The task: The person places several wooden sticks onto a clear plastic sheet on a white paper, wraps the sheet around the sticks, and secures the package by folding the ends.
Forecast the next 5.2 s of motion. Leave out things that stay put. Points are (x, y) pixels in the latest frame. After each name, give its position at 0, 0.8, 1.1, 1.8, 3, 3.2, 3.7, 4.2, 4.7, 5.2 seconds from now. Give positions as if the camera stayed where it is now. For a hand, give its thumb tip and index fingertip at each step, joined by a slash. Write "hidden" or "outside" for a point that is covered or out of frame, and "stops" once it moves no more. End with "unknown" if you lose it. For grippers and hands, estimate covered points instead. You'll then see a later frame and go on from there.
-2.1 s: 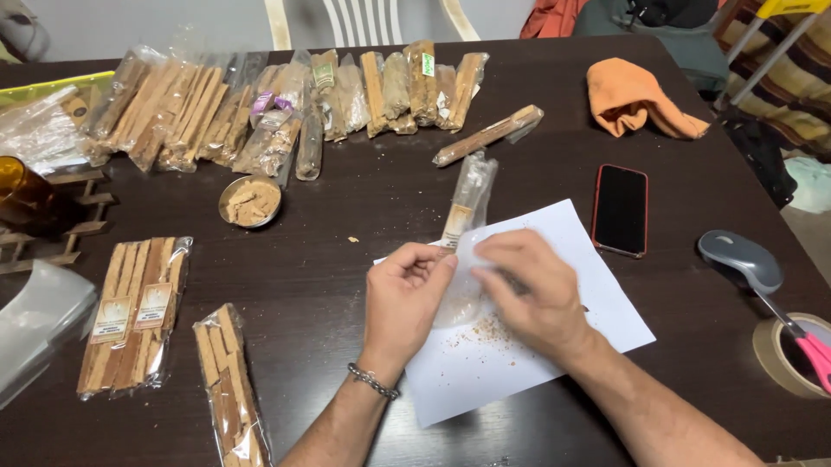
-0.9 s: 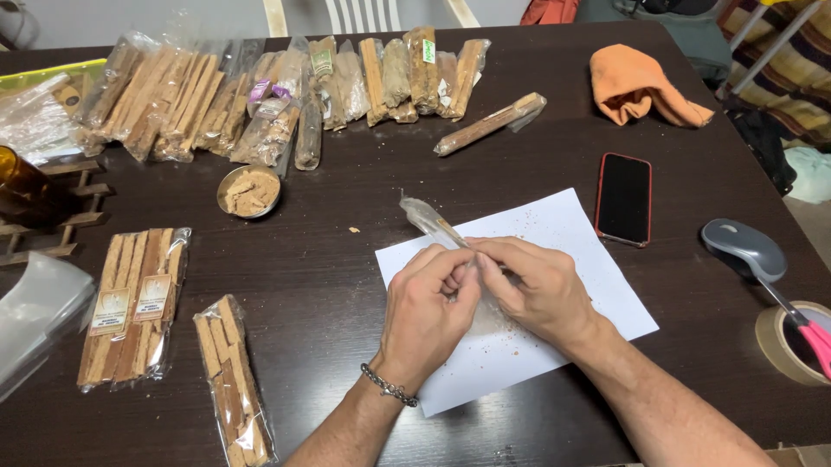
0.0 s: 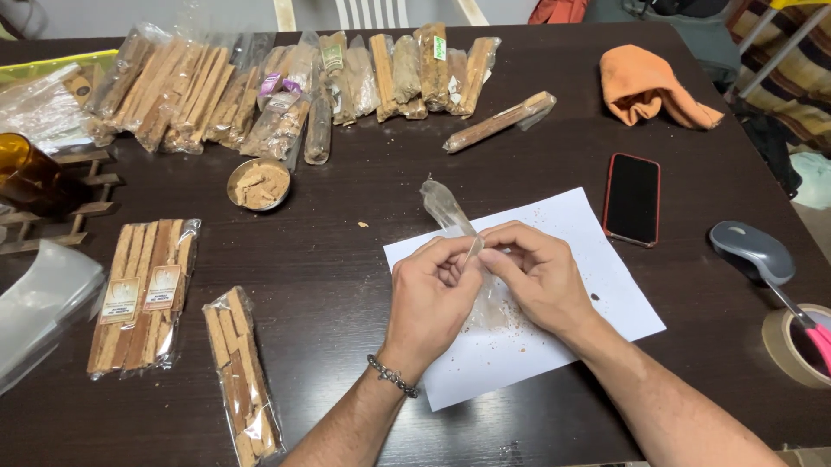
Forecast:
empty clear plastic bag: (462, 231) (454, 232) (456, 229) (446, 227) (463, 250) (473, 251) (479, 252) (484, 253) (488, 249) (493, 250)
small paper label: (467, 232) (469, 232) (473, 228) (470, 235) (480, 243) (485, 243) (491, 243) (498, 239) (505, 234) (511, 230)
left hand: (473, 265)/(482, 245) (480, 272)/(478, 291) (480, 272)/(480, 287) (481, 263)/(478, 279) (491, 265)/(485, 279) (490, 264)/(490, 282) (483, 269)/(485, 285) stops
right hand: (483, 249)/(476, 243) (496, 232)/(489, 248) (498, 231)/(494, 253) (492, 242)/(483, 254) (488, 245)/(484, 244) (497, 238)/(493, 241) (503, 233)/(501, 242) (508, 226)/(505, 237) (513, 224)/(511, 232) (518, 218)/(515, 226)

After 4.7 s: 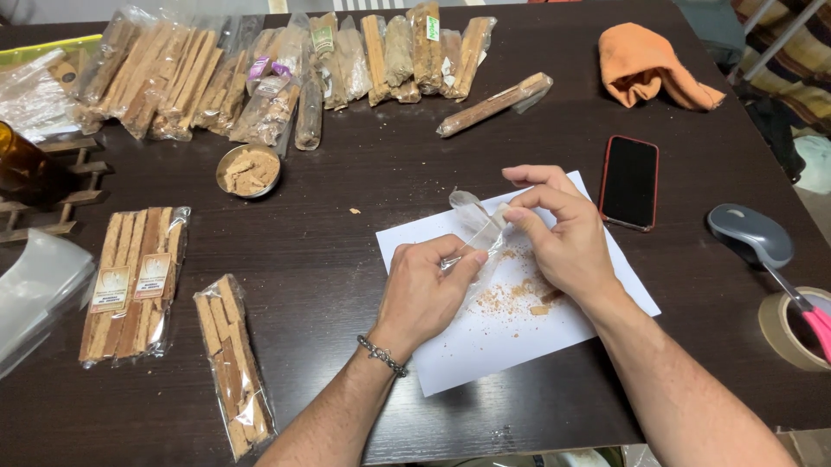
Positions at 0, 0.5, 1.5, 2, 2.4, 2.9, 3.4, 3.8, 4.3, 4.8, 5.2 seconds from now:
empty clear plastic bag: (482, 233) (486, 234) (492, 232) (495, 233) (497, 234) (498, 235) (498, 235) (499, 235) (485, 231) (510, 236) (492, 237)
small paper label: (499, 218) (505, 214) (516, 203) (522, 198) (527, 196) (530, 194) (533, 192) (535, 191) (562, 162) (513, 210) (452, 251)
left hand: (477, 254)/(478, 274) (476, 256)/(477, 274) (476, 257)/(476, 274) (475, 257)/(476, 274) (475, 258)/(477, 274) (475, 260)/(479, 274) (477, 258)/(478, 276) (477, 258)/(478, 278) (472, 256)/(467, 258) (476, 228)/(486, 253) (436, 244)/(439, 265)
right hand: (507, 208)/(505, 216) (512, 201)/(509, 210) (527, 190)/(524, 197) (535, 184)/(531, 191) (542, 180)/(537, 186) (546, 176)/(542, 183) (550, 174)/(544, 180) (552, 173)/(546, 179) (585, 154)/(586, 157) (528, 204)/(547, 206) (481, 269)/(502, 250)

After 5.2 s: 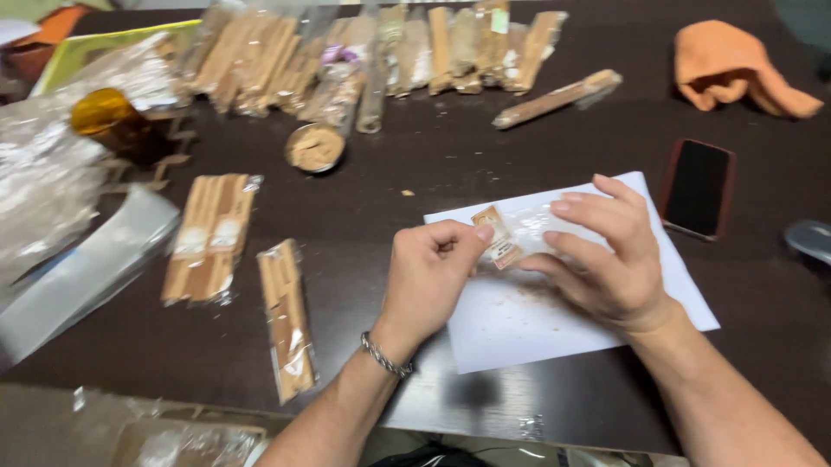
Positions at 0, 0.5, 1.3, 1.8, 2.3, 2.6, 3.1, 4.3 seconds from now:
empty clear plastic bag: (539, 228) (506, 242) (518, 241) stops
small paper label: (497, 236) (282, 319) (275, 321) (278, 327) (270, 325) (273, 319) (266, 320) (266, 323)
flat wrapped pack of wooden sticks: (287, 319) (287, 319) (287, 319) (287, 319) (287, 319) (287, 319) (279, 322) (269, 323)
left hand: (482, 227)/(484, 249) (264, 317)/(264, 332) (272, 312)/(257, 343) (280, 314)/(254, 343) (240, 359)/(269, 345) (251, 360)/(276, 336) (246, 383)/(268, 353) (238, 356)/(250, 301)
right hand: (525, 256)/(549, 239) (518, 273)/(526, 242) (327, 417)/(287, 326) (321, 403)/(290, 327) (320, 398)/(287, 327) (321, 400)/(273, 334) (314, 383)/(269, 325) (280, 349)/(282, 237)

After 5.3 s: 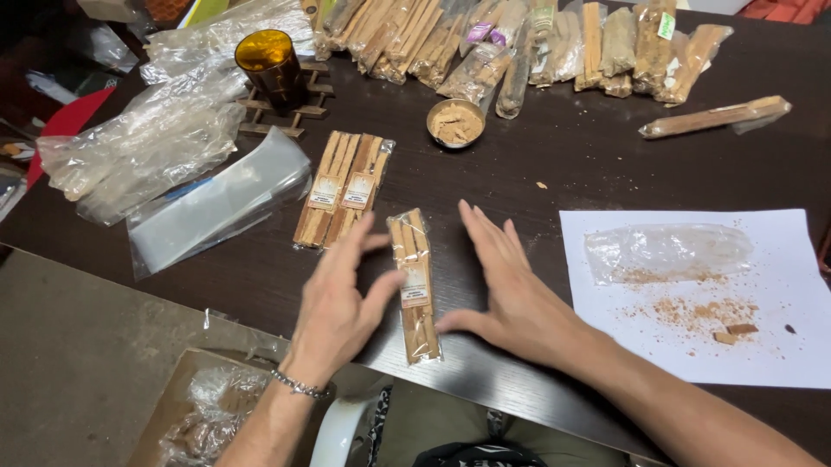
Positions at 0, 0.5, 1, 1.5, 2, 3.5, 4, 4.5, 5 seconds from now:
flat wrapped pack of wooden sticks: (415, 287) (430, 267) (338, 199) (327, 192) stops
narrow bag of wooden sticks: (714, 118) (714, 118) (714, 118) (714, 118) (714, 118) (714, 118) (714, 118) (705, 125) (708, 214)
left hand: (407, 279)/(378, 220) (438, 281)/(416, 224) (366, 192)/(322, 151) (565, 236)/(558, 201) (638, 233)/(655, 191) unknown
right hand: (433, 335)/(462, 208) (710, 302)/(775, 210) (807, 270)/outside outside outside outside (762, 180)/(765, 140) (720, 130)/(703, 113) (691, 225)/(688, 208)

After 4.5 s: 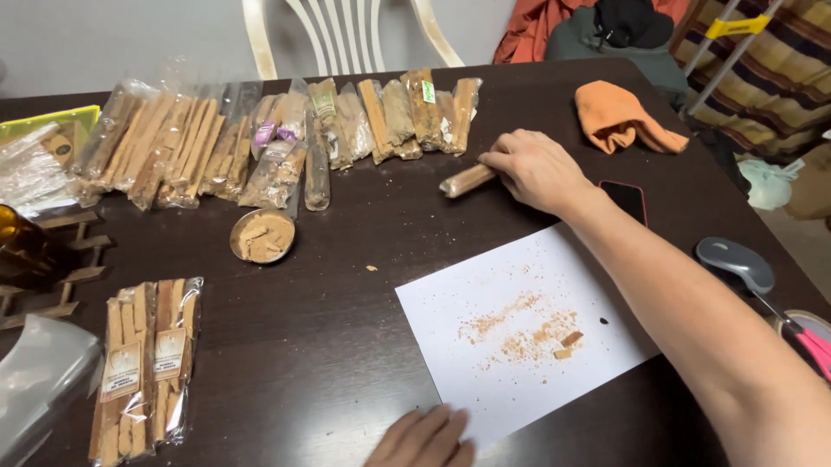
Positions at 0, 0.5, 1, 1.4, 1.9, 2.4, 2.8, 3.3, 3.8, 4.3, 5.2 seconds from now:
narrow bag of wooden sticks: (487, 170) (494, 279) (443, 303) (489, 286) (490, 291) (445, 250) (416, 257) (416, 255) (408, 268) (423, 275) (435, 287)
left hand: outside/(473, 442) outside/(395, 440) (461, 365)/(435, 296) (489, 350)/(486, 314) (465, 356)/(458, 325) (364, 270)/(362, 249) (331, 255)/(328, 241) (335, 248)/(333, 259) (331, 250)/(328, 248) (353, 278)/(350, 268) (365, 296)/(361, 268)
right hand: (500, 171)/(482, 160) (491, 285)/(478, 279) (478, 296)/(497, 239) (520, 268)/(489, 222) (613, 202)/(596, 185) (573, 217)/(588, 187) (541, 243)/(546, 213) (544, 245)/(539, 222) (529, 267)/(514, 251) (541, 251)/(530, 234) (484, 299)/(476, 276)

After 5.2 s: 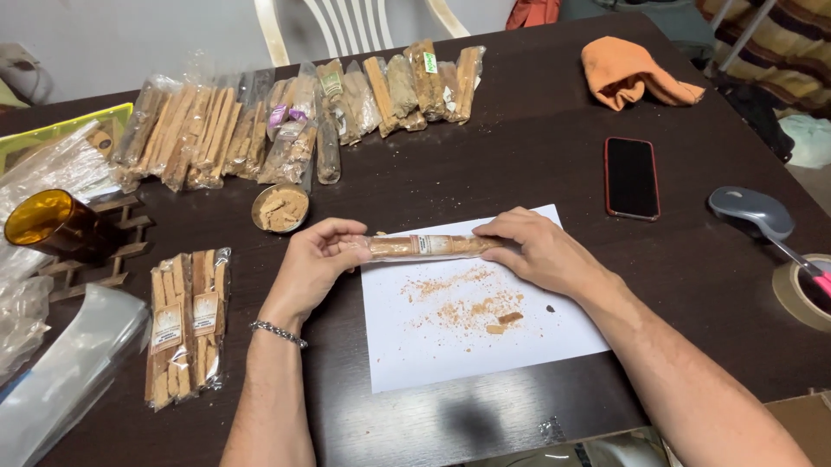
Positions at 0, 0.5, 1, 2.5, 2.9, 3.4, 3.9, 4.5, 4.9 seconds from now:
narrow bag of wooden sticks: (435, 245) (440, 246) (446, 248) (474, 256) (473, 251) (478, 256) (477, 256) (477, 255) (488, 244)
left hand: (370, 256)/(366, 231) (380, 259)/(368, 258) (392, 269)/(388, 257) (422, 281)/(424, 299) (436, 283)/(414, 285) (436, 286)/(423, 310) (452, 287)/(425, 307) (455, 289)/(449, 318) (466, 288)/(459, 323)
right hand: (482, 254)/(475, 233) (489, 251)/(482, 225) (496, 246)/(489, 226) (487, 263)/(478, 236) (487, 257)/(477, 236) (484, 266)/(475, 242) (478, 266)/(466, 248) (479, 253)/(463, 248) (485, 234)/(471, 236)

